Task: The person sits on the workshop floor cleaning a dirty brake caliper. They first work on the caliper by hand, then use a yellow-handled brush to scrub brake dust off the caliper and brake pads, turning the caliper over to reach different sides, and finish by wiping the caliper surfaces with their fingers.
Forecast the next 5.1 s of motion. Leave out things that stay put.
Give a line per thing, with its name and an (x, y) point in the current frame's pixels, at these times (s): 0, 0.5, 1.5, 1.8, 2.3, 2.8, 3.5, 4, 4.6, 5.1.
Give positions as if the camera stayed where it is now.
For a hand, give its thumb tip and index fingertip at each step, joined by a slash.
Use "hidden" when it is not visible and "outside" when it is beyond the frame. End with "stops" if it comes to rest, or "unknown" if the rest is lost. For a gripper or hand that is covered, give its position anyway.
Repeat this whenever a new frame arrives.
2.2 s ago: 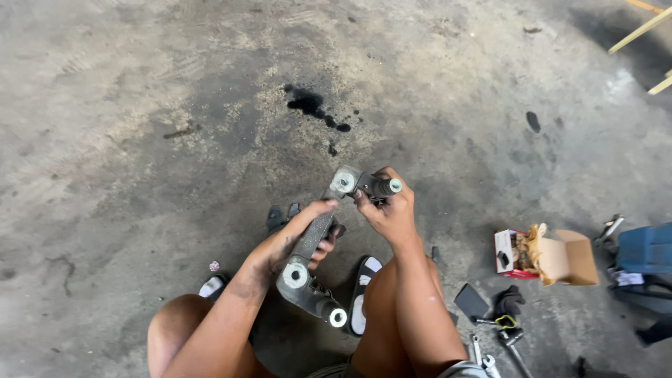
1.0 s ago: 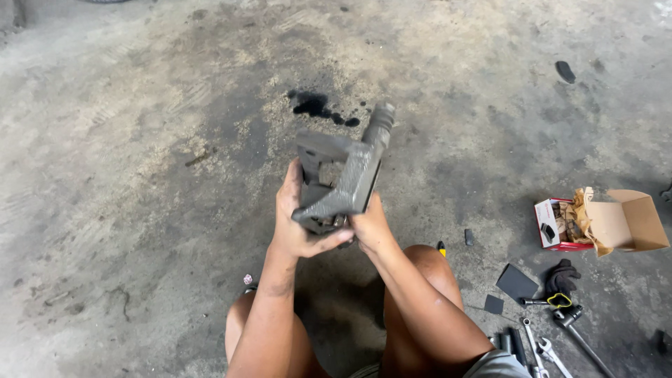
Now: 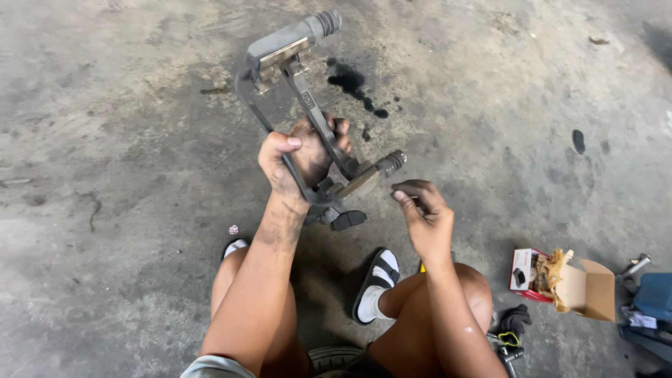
grey metal brake caliper bracket: (313, 121) (290, 128) (302, 149) (306, 153) (313, 148) (313, 150) (309, 146) (301, 146) (291, 148) (305, 149)
small dark piece of sandpaper: (404, 194) (387, 167) (395, 163) (398, 167) (352, 185) (369, 178) (373, 168) (355, 176) (337, 176) (346, 174)
left hand: (290, 140)/(328, 123) (283, 123)/(293, 128) (284, 135)/(294, 141) (295, 143)/(307, 158) (305, 140)/(315, 149) (303, 141)/(314, 142) (299, 133)/(308, 134) (292, 134)/(305, 138) (276, 132)/(292, 158) (283, 132)/(299, 155)
right hand: (398, 194)/(398, 190) (389, 165)/(391, 163) (390, 169)/(398, 172) (390, 171)/(399, 180) (358, 190)/(362, 189) (369, 182)/(370, 190) (373, 184)/(371, 178) (359, 186)/(365, 175) (338, 193)/(340, 180) (343, 188)/(346, 183)

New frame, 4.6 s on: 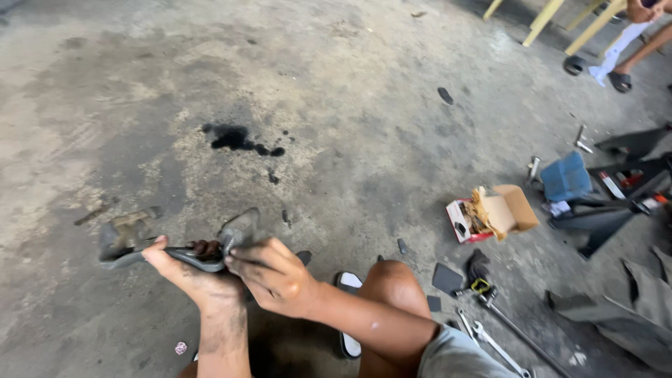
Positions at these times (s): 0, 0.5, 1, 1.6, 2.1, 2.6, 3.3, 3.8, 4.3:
grey metal brake caliper bracket: (181, 247) (195, 240) (192, 246) (182, 243) (186, 241) (177, 236) (167, 250) (240, 298) (212, 339)
small dark piece of sandpaper: (230, 255) (238, 248) (241, 244) (230, 248) (235, 238) (282, 198) (292, 201) (326, 261) (303, 328)
left hand: (154, 241)/(188, 254) (160, 238)/(193, 249) (158, 243)/(192, 251) (154, 242)/(175, 240) (158, 242)/(178, 236) (146, 239)/(173, 235) (141, 274)/(181, 237) (249, 266)/(244, 283) (231, 372)/(209, 340)
right hand: (241, 269)/(233, 259) (244, 261)/(240, 258) (246, 251)/(241, 244) (237, 256)/(232, 250) (239, 244)/(238, 243) (275, 203)/(273, 201) (282, 206)/(282, 199) (311, 266)/(315, 258) (297, 327)/(299, 322)

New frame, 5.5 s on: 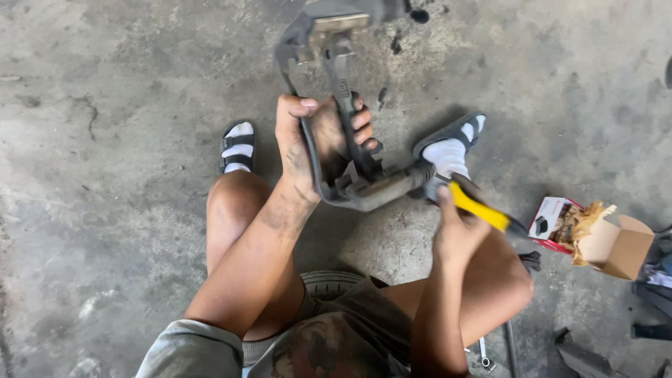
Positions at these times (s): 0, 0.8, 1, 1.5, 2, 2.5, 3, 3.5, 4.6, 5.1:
grey metal brake caliper bracket: (341, 110) (337, 92) (335, 95) (332, 100) (321, 93) (329, 101) (333, 111) (331, 112) (322, 112) (338, 92)
yellow-handled brush: (472, 205) (496, 203) (467, 253) (427, 254) (529, 223) (448, 231) (376, 265) (393, 238) (351, 226) (468, 240)
left hand: (308, 103)/(354, 107) (318, 106)/(347, 97) (338, 119)/(354, 96) (312, 119)/(347, 99) (290, 109)/(332, 90) (292, 96)/(339, 87) (285, 88)/(334, 89) (297, 85)/(329, 72) (295, 78)/(314, 90) (328, 95)/(339, 88)
right hand: (443, 187)/(457, 174) (454, 180)/(469, 178) (434, 209)/(454, 208) (416, 224)/(444, 225) (498, 184)/(509, 185) (393, 204)/(406, 192) (333, 218)/(348, 207) (379, 203)/(385, 195) (350, 201)/(350, 185) (446, 204)/(458, 190)

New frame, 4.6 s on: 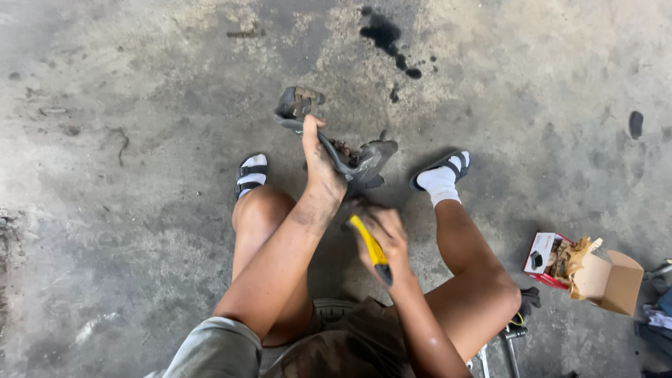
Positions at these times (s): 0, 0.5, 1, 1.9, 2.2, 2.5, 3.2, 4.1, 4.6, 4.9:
grey metal brake caliper bracket: (336, 145) (352, 127) (356, 146) (354, 120) (347, 118) (353, 117) (360, 126) (365, 147) (371, 142) (392, 145)
yellow-handled brush: (364, 233) (464, 246) (412, 251) (465, 243) (471, 235) (436, 225) (441, 221) (444, 237) (502, 242) (474, 272)
left hand: (316, 116)/(330, 127) (344, 129)/(352, 124) (342, 135)/(353, 144) (365, 147)/(345, 121) (362, 144)/(342, 121) (372, 151)/(338, 114) (363, 140)/(354, 123) (355, 130)/(360, 147) (368, 114)/(368, 134) (393, 119)/(391, 148)
right hand: (359, 220)/(360, 205) (444, 222)/(454, 211) (412, 229)/(427, 219) (435, 216)/(448, 207) (447, 213)/(456, 205) (418, 213)/(428, 203) (418, 217)/(429, 212) (437, 222)/(447, 218) (472, 226)/(483, 225) (435, 260)/(447, 247)

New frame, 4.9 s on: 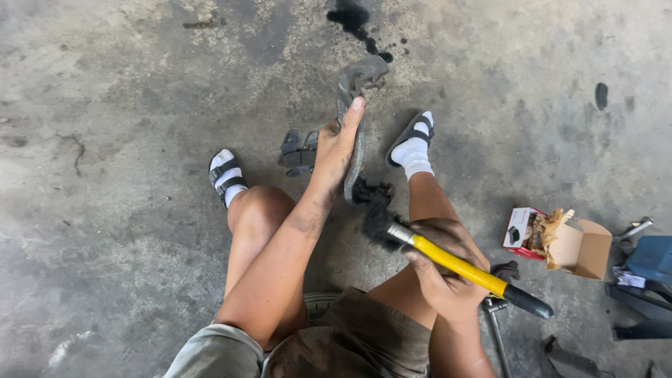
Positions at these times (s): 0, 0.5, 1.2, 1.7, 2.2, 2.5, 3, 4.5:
grey metal brake caliper bracket: (359, 134) (390, 163) (393, 147) (390, 174) (392, 181) (391, 189) (389, 194) (390, 166)
yellow-handled brush: (446, 259) (487, 148) (469, 138) (459, 217) (398, 242) (394, 227) (406, 206) (473, 215)
left hand: (357, 107)/(359, 137) (389, 124)/(385, 147) (382, 115)/(373, 135) (401, 135)/(407, 162) (404, 147)/(402, 177) (397, 151)/(403, 178) (394, 151)/(410, 166) (395, 117)/(400, 163)
right hand: (408, 250)/(418, 237) (468, 149)/(479, 142) (466, 142)/(470, 128) (431, 189)/(446, 174) (374, 219)/(389, 208) (369, 230)/(364, 211) (391, 188)/(405, 168) (443, 205)/(446, 190)

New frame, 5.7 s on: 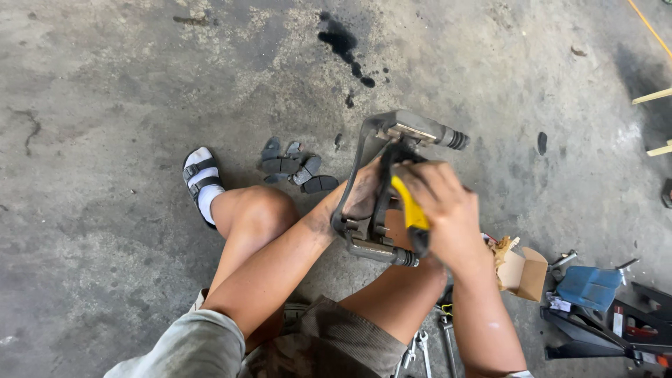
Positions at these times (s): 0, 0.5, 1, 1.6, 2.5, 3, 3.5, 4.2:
grey metal brake caliper bracket: (388, 187) (386, 181) (386, 185) (376, 173) (356, 154) (356, 145) (371, 146) (373, 144)
yellow-handled brush: (406, 200) (403, 211) (402, 214) (493, 266) (502, 226) (458, 169) (495, 106) (508, 85)
left hand: (396, 142)/(423, 151) (397, 130)/(428, 154) (399, 142)/(435, 164) (380, 130)/(391, 155) (357, 148)/(348, 170) (379, 147)/(360, 149) (397, 155)/(376, 148) (401, 158)/(371, 147)
right hand: (420, 204)/(404, 168) (425, 210)/(400, 174) (405, 209)/(405, 182) (462, 245)/(473, 234) (463, 205)/(474, 195) (433, 156)/(437, 150) (468, 98)/(466, 101) (473, 80)/(473, 88)

